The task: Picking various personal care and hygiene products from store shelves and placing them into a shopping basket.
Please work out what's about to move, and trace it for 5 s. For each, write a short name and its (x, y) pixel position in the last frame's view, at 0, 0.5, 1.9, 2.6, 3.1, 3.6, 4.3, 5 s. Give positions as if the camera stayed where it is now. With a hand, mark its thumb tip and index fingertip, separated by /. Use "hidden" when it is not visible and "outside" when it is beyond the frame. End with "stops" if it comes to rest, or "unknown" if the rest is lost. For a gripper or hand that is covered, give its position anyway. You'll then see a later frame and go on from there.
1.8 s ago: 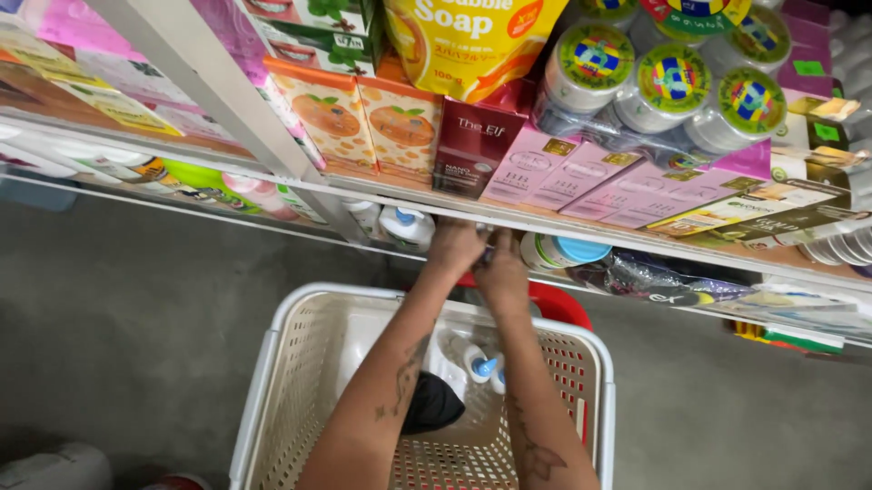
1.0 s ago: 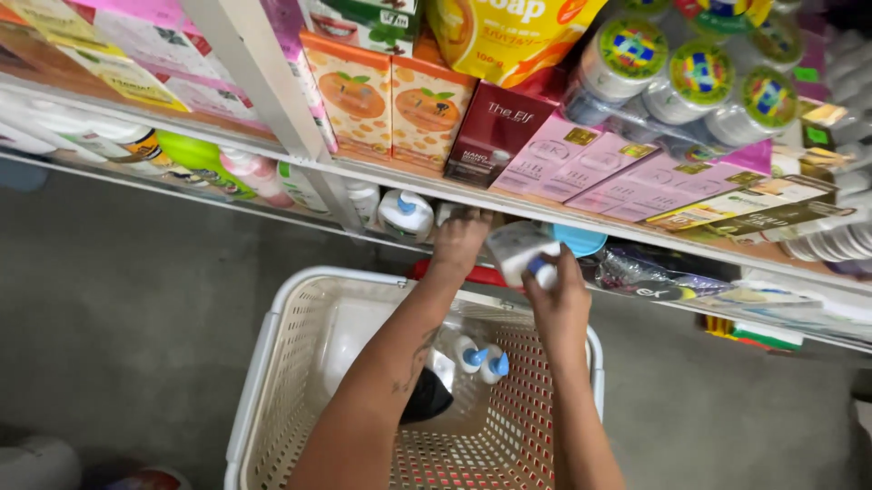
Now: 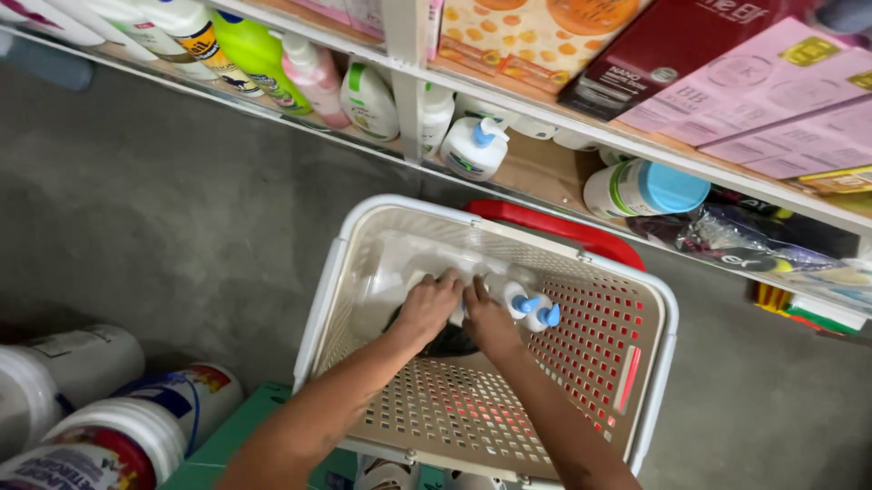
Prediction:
white rectangular pump bottle: (447, 291) (456, 264) (445, 269) stops
white pump bottle with dark blue collar: (482, 289) (497, 275) (486, 278) stops
wide white Cetaphil pump bottle: (474, 147) (474, 147) (433, 330) (419, 275) hidden hidden (408, 267) (408, 267)
wide white Cetaphil pump bottle: (485, 112) (485, 112) (485, 112) (485, 112) (467, 133) (480, 148) (386, 340) (399, 316)
left hand: (441, 301)/(449, 288) (473, 294)/(478, 288) (425, 374)/(426, 344) (425, 285)/(424, 266) (507, 117)/(482, 96) (493, 170)/(497, 143) (406, 373)/(415, 345) (411, 333)/(416, 323)
right hand: (471, 322)/(470, 290) (500, 295)/(496, 276) (453, 365)/(445, 313) (442, 309)/(437, 289) (484, 154)/(499, 131) (510, 182)/(512, 147) (415, 389)/(408, 347) (445, 358)/(447, 343)

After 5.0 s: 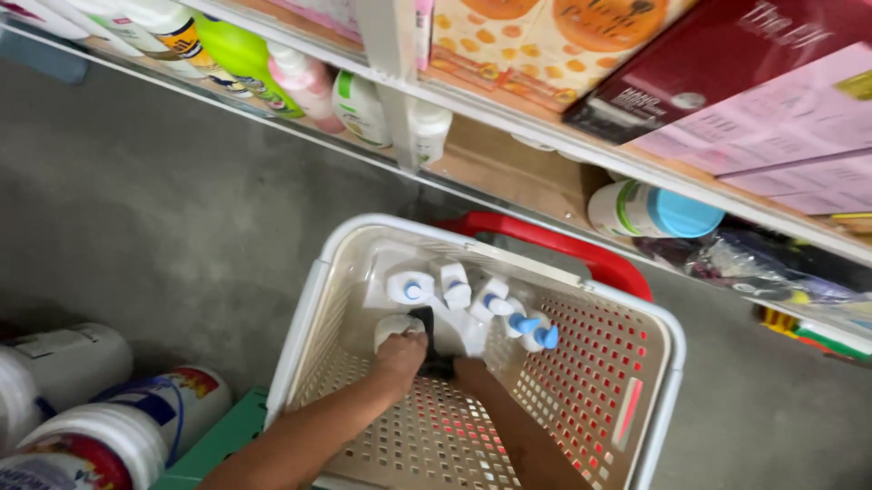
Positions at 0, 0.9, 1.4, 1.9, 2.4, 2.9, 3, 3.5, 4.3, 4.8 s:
black cloth: (431, 347) (495, 387) (579, 170) (472, 150) (540, 164) (534, 414) (531, 413) (514, 335) (505, 379) (484, 329)
left hand: (409, 351)/(415, 341) (430, 361)/(429, 339) (553, 177)/(565, 147) (512, 165)/(490, 159) (519, 185)/(519, 180) (474, 356)/(473, 344) (477, 394)/(473, 387) (493, 414)/(488, 390) (503, 343)/(493, 333) (539, 183)/(546, 169)
right hand: (444, 377)/(447, 359) (513, 364)/(512, 348) (575, 196)/(580, 167) (506, 194)/(503, 167) (540, 196)/(549, 179) (542, 379)/(531, 356) (513, 365)/(520, 347) (510, 315)/(531, 291) (481, 357)/(483, 343) (573, 162)/(584, 145)

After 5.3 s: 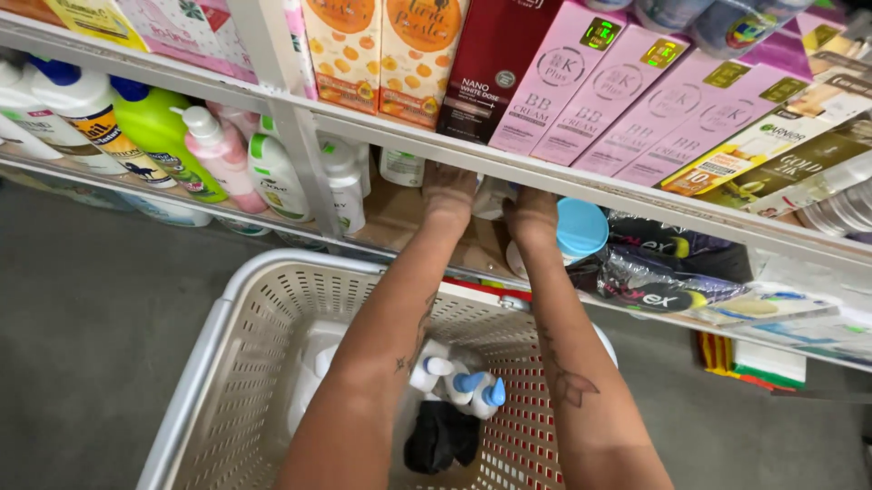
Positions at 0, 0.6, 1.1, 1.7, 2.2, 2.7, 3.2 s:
white rectangular pump bottle: (456, 184) (447, 225) outside (364, 458) (377, 445) (370, 462) (362, 475)
white pump bottle with dark blue collar: (493, 199) (508, 264) outside (389, 459) (396, 454) stops
black cloth: (441, 437) (441, 437) (441, 437) (441, 437) (438, 418) outside outside
left hand: (468, 176)/(465, 158) (456, 243)/(470, 230) outside outside (379, 464)/(386, 443) (389, 431)/(390, 426) (386, 427)/(378, 430)
right hand: (504, 202)/(526, 172) (514, 278)/(535, 255) outside outside/(421, 470) (437, 451)/(439, 431) (437, 481)/(449, 474) (455, 455)/(465, 440)

